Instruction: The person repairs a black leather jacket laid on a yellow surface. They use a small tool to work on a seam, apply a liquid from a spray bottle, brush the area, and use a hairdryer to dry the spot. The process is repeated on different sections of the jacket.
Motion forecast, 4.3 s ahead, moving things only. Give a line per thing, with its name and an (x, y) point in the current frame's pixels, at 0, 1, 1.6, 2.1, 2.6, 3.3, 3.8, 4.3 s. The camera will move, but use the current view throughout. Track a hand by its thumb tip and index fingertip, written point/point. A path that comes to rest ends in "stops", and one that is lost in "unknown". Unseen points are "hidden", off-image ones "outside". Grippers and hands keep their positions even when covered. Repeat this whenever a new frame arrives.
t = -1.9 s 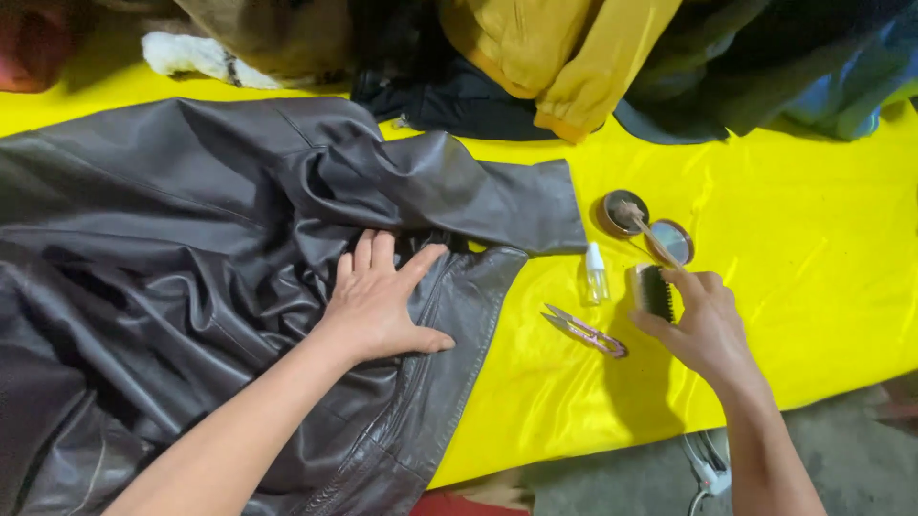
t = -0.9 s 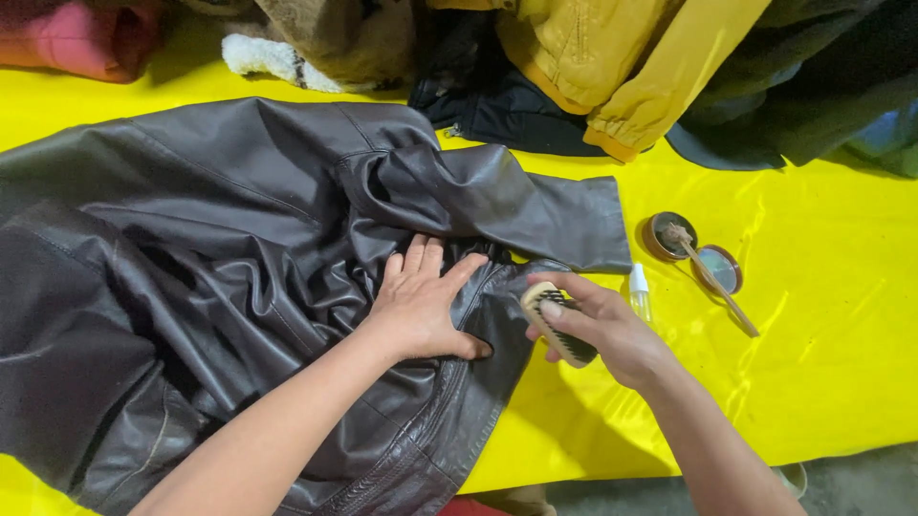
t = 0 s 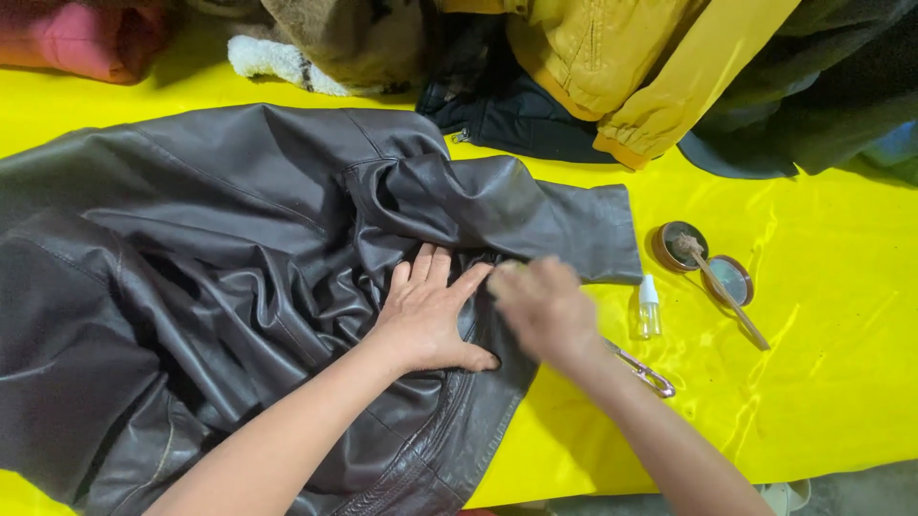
wooden brush with black bristles: hidden hidden (720, 336) (724, 342) (732, 345) (724, 340) (726, 339) (744, 355)
blue hair dryer: hidden outside outside (322, 402) (473, 312) (163, 259) outside hidden
left hand: (488, 370)/(485, 270) outside unknown

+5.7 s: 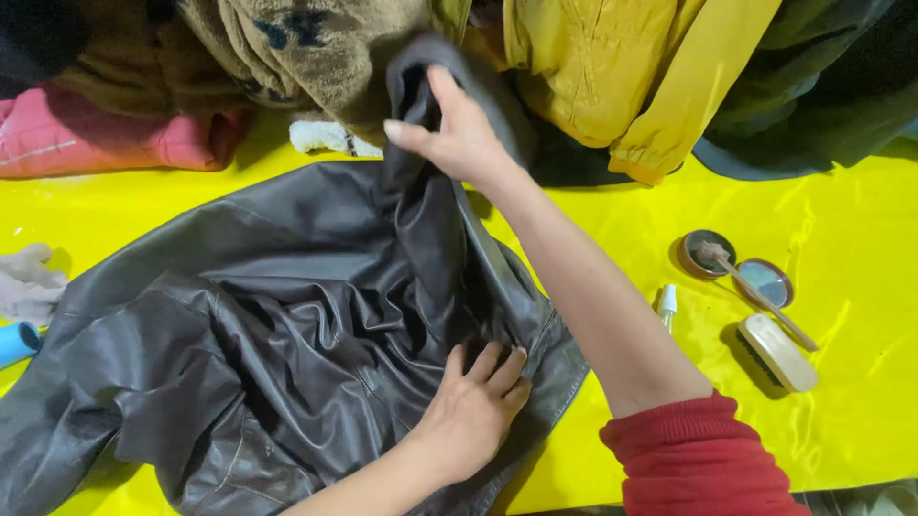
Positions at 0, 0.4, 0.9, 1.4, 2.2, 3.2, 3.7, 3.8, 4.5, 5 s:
black leather jacket: (301, 337) (302, 354) (333, 352) (326, 351) (310, 333) stops
metal thread snips: (665, 376) (665, 376) (665, 376) (665, 376) (665, 376) (665, 376) (665, 376) (665, 376) (657, 381) (559, 358)
left hand: (514, 400)/(521, 385) (438, 300)/(391, 282) (400, 217)/(400, 211) (365, 242)/(336, 254) (453, 371)/(443, 274) (438, 373)/(432, 286) (440, 367)/(430, 287) (440, 360)/(431, 286) (439, 366)/(437, 287) (441, 353)/(436, 283)
right hand: (391, 133)/(420, 80) (447, 203)/(444, 172) (500, 280)/(495, 250) (513, 228)/(530, 216) (479, 407)/(493, 310) (436, 388)/(434, 331) (556, 470)/(531, 433) (613, 416)/(599, 387) (655, 385)/(655, 379) (604, 352)/(589, 319)

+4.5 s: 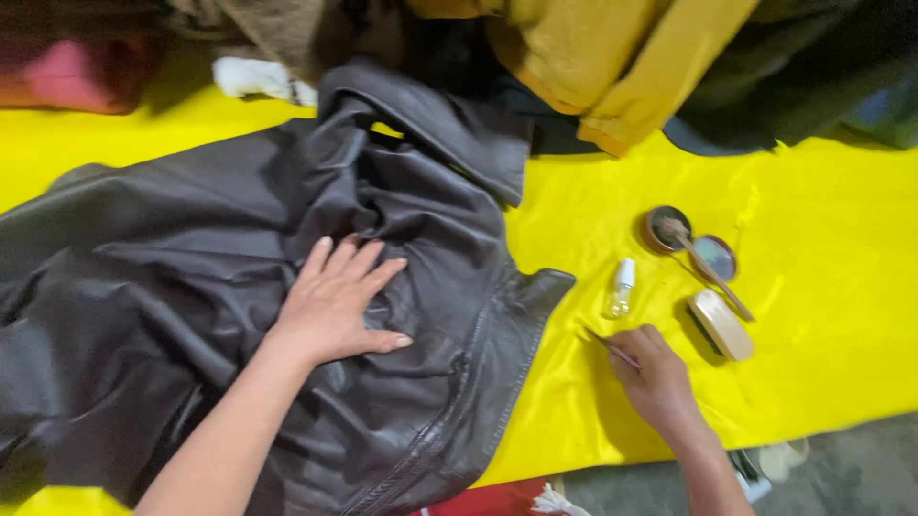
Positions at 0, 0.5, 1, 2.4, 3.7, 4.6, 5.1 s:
metal thread snips: (614, 350) (528, 332) (421, 311) (436, 302) (455, 335) (456, 337) (480, 333)
left hand: (403, 343)/(399, 259) (407, 332)/(399, 255) (398, 333)/(386, 261) (388, 332)/(374, 263) (384, 306)/(395, 267) (404, 357)/(400, 275) (404, 358)/(400, 273)
right hand: (612, 353)/(611, 347) (573, 328)/(558, 294) (419, 317)/(411, 289) (418, 268)/(404, 271) (462, 335)/(455, 314) (457, 342)/(457, 321) (469, 336)/(459, 313)

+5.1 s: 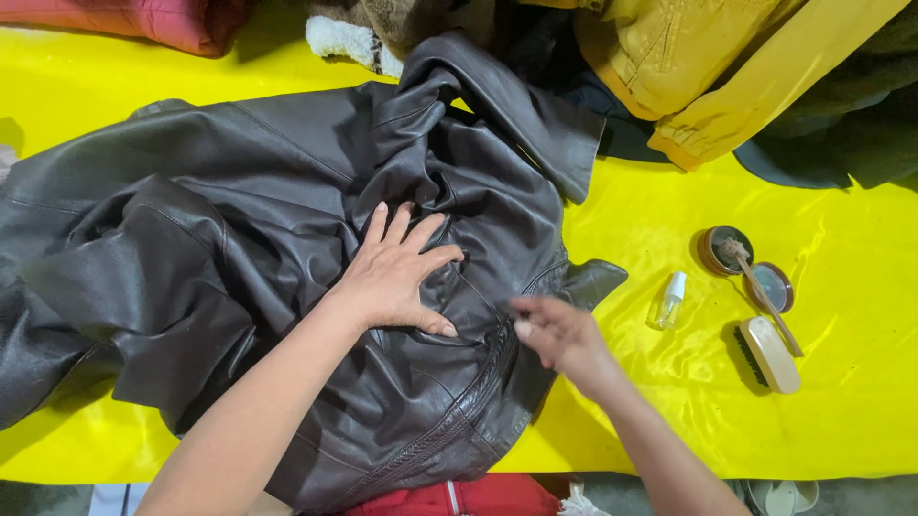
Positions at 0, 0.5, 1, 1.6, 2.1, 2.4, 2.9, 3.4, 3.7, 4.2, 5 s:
wooden brush with black bristles: (769, 354) (769, 354) (769, 354) (779, 345) (702, 313) (523, 307) (477, 300) (453, 270) (465, 283) (467, 267) (670, 346)
metal thread snips: (549, 324) (577, 324) (606, 324) (717, 389) stops
left hand: (450, 338)/(456, 254) (453, 337)/(455, 241) (454, 269)/(450, 254) (525, 326)/(545, 265) (520, 403)/(541, 336) (502, 395)/(496, 328) (490, 389)/(478, 322) (482, 389)/(472, 322) (485, 389)/(475, 324) (484, 386)/(472, 319) (447, 256)/(441, 260)
right hand: (517, 327)/(509, 304) (482, 252)/(474, 243) (578, 325)/(574, 296) (754, 343)/(759, 328) (670, 325)/(665, 296) (520, 325)/(500, 297) (479, 313)/(459, 294) (446, 289)/(440, 276) (460, 288)/(440, 274) (448, 266)/(442, 245) (737, 296)/(743, 275)

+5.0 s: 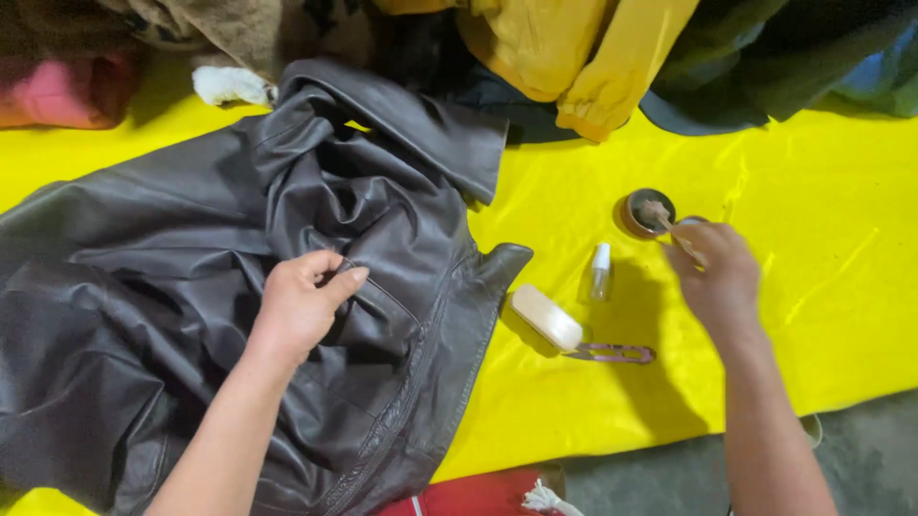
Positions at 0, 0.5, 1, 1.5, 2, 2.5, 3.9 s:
black leather jacket: (229, 308) (220, 329) (218, 326) (211, 329) (220, 326) (220, 328) (226, 318)
wooden polish applicator stick: (680, 239) (685, 232) (438, 296) (426, 281) (469, 319) (425, 275) (699, 227)
left hand: (360, 275)/(356, 280) (354, 272)/(349, 283) (372, 296)/(373, 281) (368, 297)/(375, 282) (361, 290)/(367, 276) (370, 293)/(371, 279) (367, 286)/(366, 277)
right hand: (662, 255)/(663, 233) (687, 241)/(682, 232) (450, 280)/(412, 257) (424, 295)/(379, 287) (454, 333)/(404, 341) (419, 286)/(377, 278) (689, 235)/(677, 207)

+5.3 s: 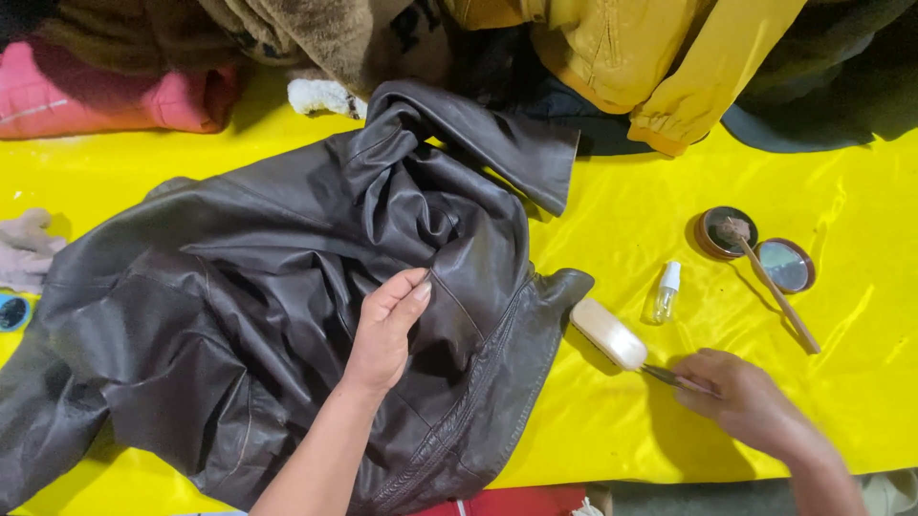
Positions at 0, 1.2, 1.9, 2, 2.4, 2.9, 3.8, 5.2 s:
black leather jacket: (294, 315) (320, 289) stops
metal thread snips: (680, 380) (491, 243) (532, 224) (513, 215) (467, 255) (513, 250) (474, 272) (497, 273)
left hand: (426, 286)/(439, 285) (433, 302)/(432, 285) (446, 310)/(444, 295) (446, 308)/(439, 301) (442, 307)/(438, 302) (428, 291)/(425, 285) (410, 277)/(413, 275) (402, 277)/(407, 280)
right hand: (681, 389)/(673, 381) (476, 289)/(460, 267) (489, 253)/(459, 241) (494, 252)/(480, 224) (464, 307)/(454, 275) (497, 277)/(467, 281) (457, 309)/(451, 283) (487, 307)/(477, 286)

